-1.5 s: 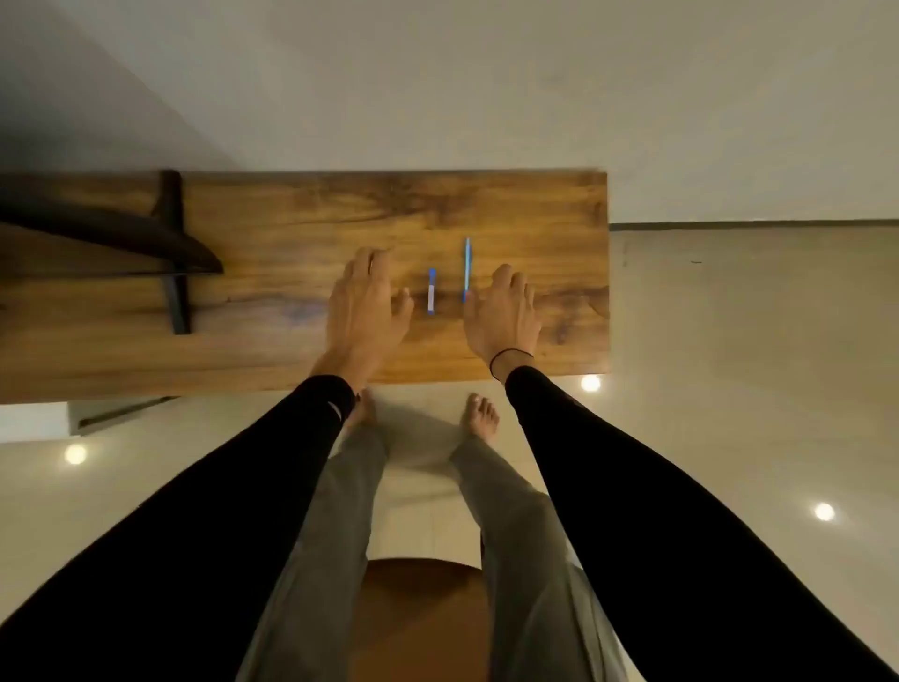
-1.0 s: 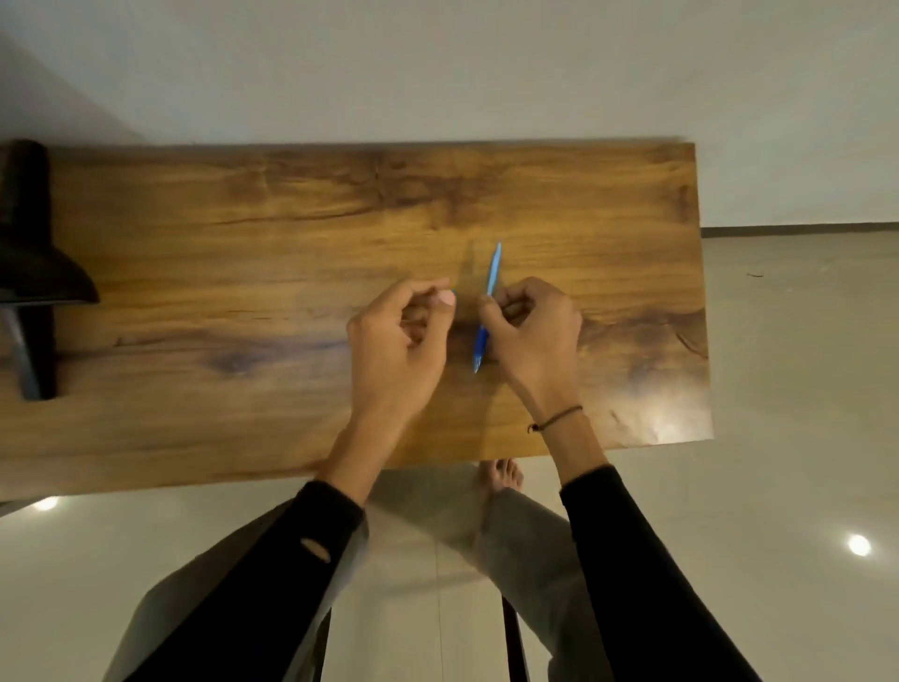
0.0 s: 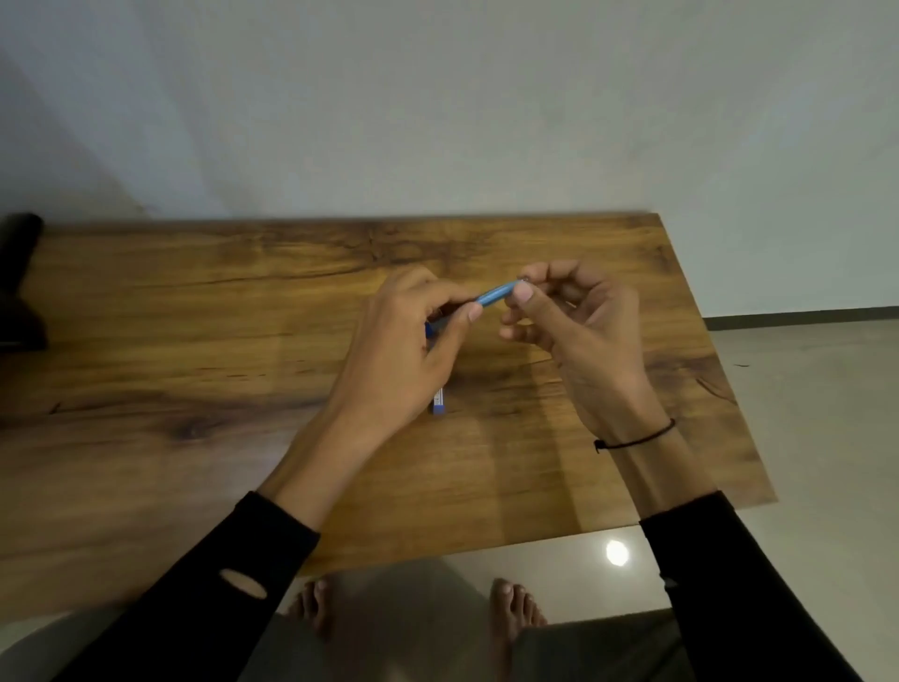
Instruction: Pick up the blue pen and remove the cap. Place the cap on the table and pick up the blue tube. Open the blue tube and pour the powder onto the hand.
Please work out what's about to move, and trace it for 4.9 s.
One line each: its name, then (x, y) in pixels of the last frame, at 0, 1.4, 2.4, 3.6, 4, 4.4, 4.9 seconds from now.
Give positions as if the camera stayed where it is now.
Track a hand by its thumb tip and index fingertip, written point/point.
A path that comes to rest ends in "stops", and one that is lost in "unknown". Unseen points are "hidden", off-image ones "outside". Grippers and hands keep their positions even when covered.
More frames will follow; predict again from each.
blue mechanical pencil (pen): (464, 308) (451, 298) (387, 301) (378, 294) stops
translucent blue lead tube: (438, 399) (438, 399) (438, 399) (454, 345) (483, 325) (497, 275) (494, 296)
small clear blue pen cap: (521, 284) (507, 322) stops
tiny white pencil eraser: hidden (517, 290) hidden hidden hidden hidden (534, 339)
left hand: (473, 307)/(481, 298) (466, 297)/(474, 282) (408, 297)/(399, 262) (437, 319)/(439, 322) (434, 346)/(436, 347) (341, 223)/(453, 235) (340, 232)/(502, 232)
right hand: (522, 288)/(522, 281) (516, 280)/(518, 285) (497, 301)/(512, 319) (452, 352)/(468, 359) (478, 326)/(489, 338) (516, 277)/(497, 269) (511, 263)/(514, 238)

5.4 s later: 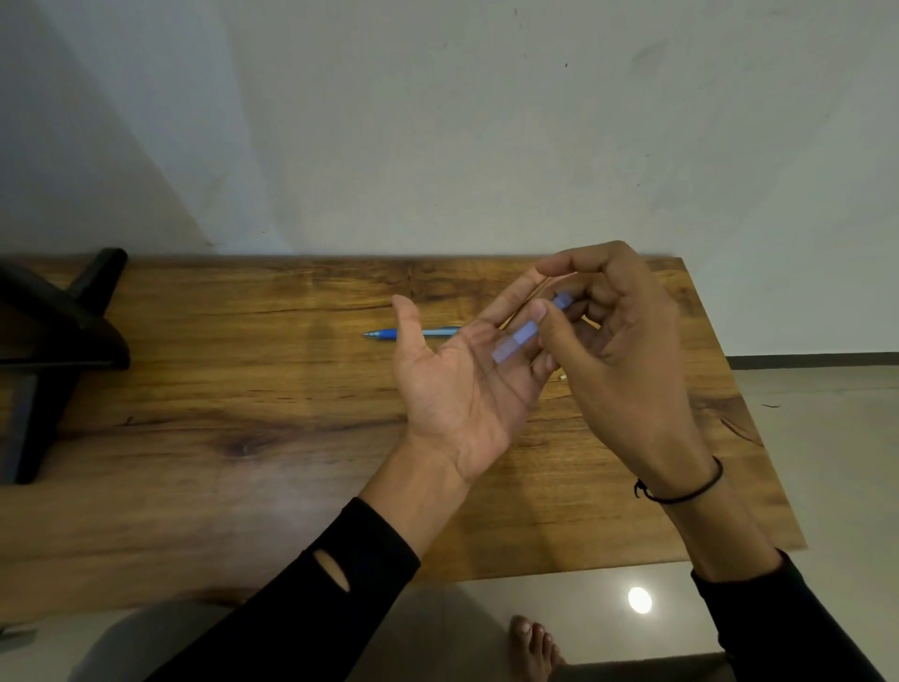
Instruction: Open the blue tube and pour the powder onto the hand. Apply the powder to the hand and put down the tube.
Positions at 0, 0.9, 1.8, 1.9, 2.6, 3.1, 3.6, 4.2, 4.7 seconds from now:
blue mechanical pencil (pen): (427, 333) (427, 333) (427, 333) (427, 333) (427, 333) (482, 316) (502, 320) (507, 326) (500, 318)
translucent blue lead tube: (530, 330) (525, 397) (510, 399) stops
thin dark pencil lead: (486, 373) (433, 328) (474, 352) (480, 348) (530, 317) (568, 294) (563, 291) hidden hidden
left hand: (408, 282)/(547, 284) (326, 253)/(472, 226) (378, 262)/(524, 260) (382, 264)/(531, 262) (469, 309)/(473, 293) (504, 311)/(515, 297) (522, 312)/(537, 295) (530, 315)/(543, 298) (520, 307)/(532, 295)
right hand: (537, 302)/(548, 271) (542, 392)/(548, 389) (512, 338)/(502, 331) (505, 348)/(491, 340) (584, 281)/(583, 282) (594, 282)/(595, 283) (584, 286)/(587, 286) (563, 301)/(568, 286) (580, 365)/(570, 355)

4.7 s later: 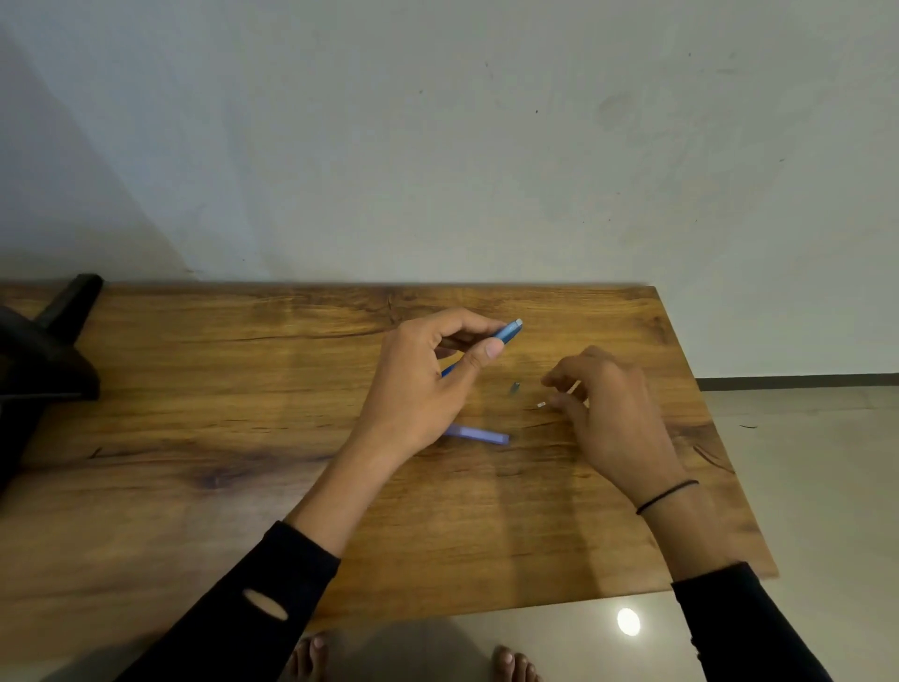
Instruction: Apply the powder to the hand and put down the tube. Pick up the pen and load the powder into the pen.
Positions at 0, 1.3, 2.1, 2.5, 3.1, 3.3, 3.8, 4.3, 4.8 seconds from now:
blue mechanical pencil (pen): (471, 356) (487, 375) (462, 361) (465, 363) (470, 365) (468, 364) (478, 360) (533, 360) (781, 231)
small clear blue pen cap: (514, 388) (514, 388) (517, 388) (528, 346) (528, 350) (523, 350) (522, 343) (589, 321) outside
tiny white pencil eraser: (541, 404) (532, 372) (514, 349) (516, 352) hidden hidden hidden hidden hidden
left hand: (494, 340)/(506, 328) (501, 370)/(509, 357) (484, 355)/(495, 340) (485, 357)/(494, 344) (488, 361)/(495, 346) (487, 360)/(495, 345) (495, 356)/(499, 334) (525, 370)/(520, 358) (406, 132)/(463, 213)
right hand: (555, 394)/(546, 384) (534, 366)/(554, 329) (524, 388)/(519, 385) (527, 355)/(524, 342) (524, 359)/(520, 350) (522, 359)/(518, 351) (508, 357)/(511, 351) (594, 306)/(561, 310) (870, 171)/(866, 218)

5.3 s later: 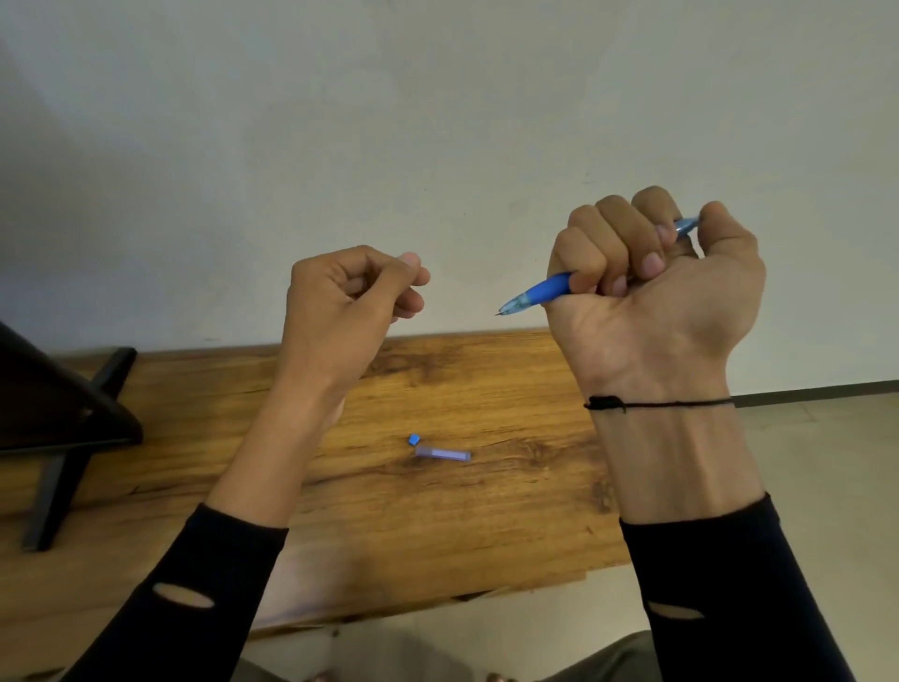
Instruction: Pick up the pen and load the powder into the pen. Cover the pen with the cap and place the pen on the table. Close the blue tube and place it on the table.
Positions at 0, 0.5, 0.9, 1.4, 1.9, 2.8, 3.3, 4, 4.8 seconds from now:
blue mechanical pencil (pen): (597, 270) (604, 271) (603, 270) (594, 276) (507, 297) (483, 420) (465, 390) stops
translucent blue lead tube: (442, 454) (442, 454) (442, 454) (442, 454) (442, 454) (442, 454) (435, 454) (392, 359) (410, 374)
small blue tube cap: (413, 440) (413, 440) (413, 440) (413, 440) (413, 440) (413, 440) (413, 440) (412, 438) (428, 368)
small clear blue pen cap: (692, 222) (702, 216) (698, 216) (684, 218) (542, 235) (470, 381) (466, 381) (466, 381) hidden
left hand: (405, 257)/(419, 284) (421, 265)/(428, 288) (424, 273)/(423, 290) (431, 283)/(430, 292) (483, 344)/(483, 341) (439, 413)/(426, 408) (411, 383)/(398, 390) (396, 358)/(405, 363) (408, 367)/(434, 364)
right hand: (681, 208)/(663, 251) (688, 201)/(669, 247) (688, 200)/(669, 246) (677, 203)/(651, 245) (519, 261)/(496, 256) (466, 412)/(487, 387) (434, 456)/(446, 444) (416, 429)/(419, 414) (433, 371)/(439, 364)

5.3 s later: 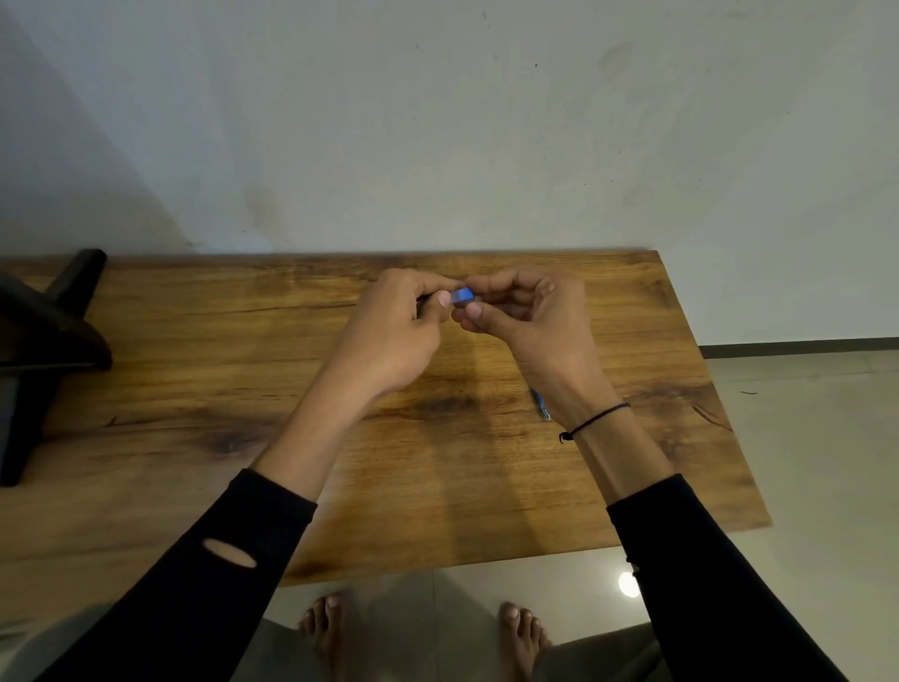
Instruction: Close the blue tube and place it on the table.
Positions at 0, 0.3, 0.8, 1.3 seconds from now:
translucent blue lead tube: (442, 300) (461, 328) (482, 365) (482, 375)
small blue tube cap: (464, 295) (455, 296) (474, 332) (474, 348)
left hand: (445, 290)/(472, 286) (455, 304)/(466, 288) (473, 339)/(479, 313) (451, 321)/(452, 314)
right hand: (465, 310)/(470, 292) (444, 350)/(439, 282) (452, 434)/(474, 335) (458, 449)/(473, 352)

